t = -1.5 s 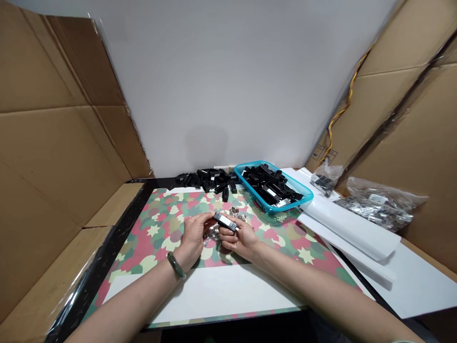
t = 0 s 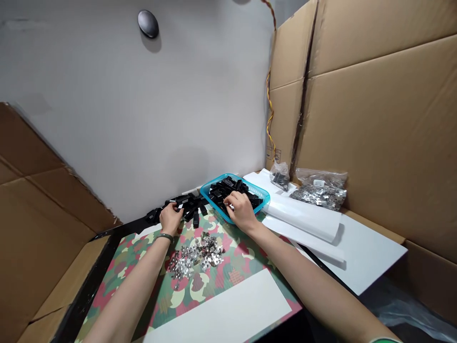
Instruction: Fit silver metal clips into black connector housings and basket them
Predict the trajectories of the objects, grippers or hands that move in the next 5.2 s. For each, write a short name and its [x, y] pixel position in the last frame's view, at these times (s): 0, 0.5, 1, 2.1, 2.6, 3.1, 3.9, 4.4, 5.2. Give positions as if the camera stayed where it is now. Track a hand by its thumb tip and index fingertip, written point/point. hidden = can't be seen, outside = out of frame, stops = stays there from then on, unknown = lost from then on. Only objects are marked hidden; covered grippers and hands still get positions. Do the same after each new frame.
black connector housing with white label: [177, 207] [176, 229] [183, 244] [171, 240] [171, 241] [172, 240] [180, 251] [183, 253] [187, 256]
small silver metal clip: hidden hidden hidden hidden hidden [192, 250] [187, 238] [188, 239] [189, 243]
left hand: [182, 208]/[178, 204] [173, 237]/[168, 223] [181, 253]/[174, 235] [170, 244]/[168, 239] [173, 244]/[170, 239] [173, 244]/[169, 240] [179, 248]/[181, 246] [184, 251]/[185, 246] [188, 254]/[188, 245]
right hand: [228, 203]/[224, 205] [201, 227]/[203, 224] [190, 242]/[188, 236] [195, 256]/[192, 257] [195, 256]/[196, 254] [195, 248]/[194, 250] [187, 239]/[188, 233] [191, 239]/[188, 236] [194, 240]/[188, 239]

